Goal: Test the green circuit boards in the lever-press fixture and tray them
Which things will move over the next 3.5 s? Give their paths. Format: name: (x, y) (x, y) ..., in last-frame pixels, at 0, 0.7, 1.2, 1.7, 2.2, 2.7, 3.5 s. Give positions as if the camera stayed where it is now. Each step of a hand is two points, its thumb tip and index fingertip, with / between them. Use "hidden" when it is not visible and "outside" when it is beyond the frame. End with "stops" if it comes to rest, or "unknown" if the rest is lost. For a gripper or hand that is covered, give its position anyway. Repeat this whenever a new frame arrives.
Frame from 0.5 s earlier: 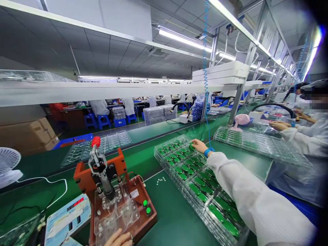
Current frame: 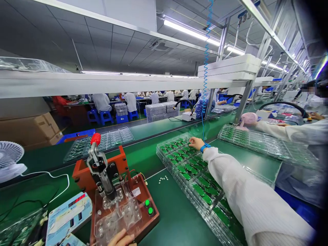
green circuit board: outside outside outside outside outside (112, 231) (106, 235)
green circuit board: outside outside outside outside outside (135, 221) (129, 218)
right hand: (187, 143)/(188, 141) (183, 229)/(178, 240) outside outside outside (140, 229)/(135, 227) (131, 222)/(128, 217)

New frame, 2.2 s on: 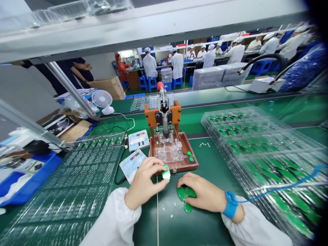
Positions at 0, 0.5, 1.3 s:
green circuit board: (166, 172) (162, 156) (161, 156)
green circuit board: (181, 193) (179, 158) (174, 155)
left hand: (166, 179)/(167, 173) (162, 159)/(163, 156) (167, 168)/(169, 172)
right hand: (189, 201)/(178, 191) (182, 164)/(179, 162) (176, 158)/(173, 154)

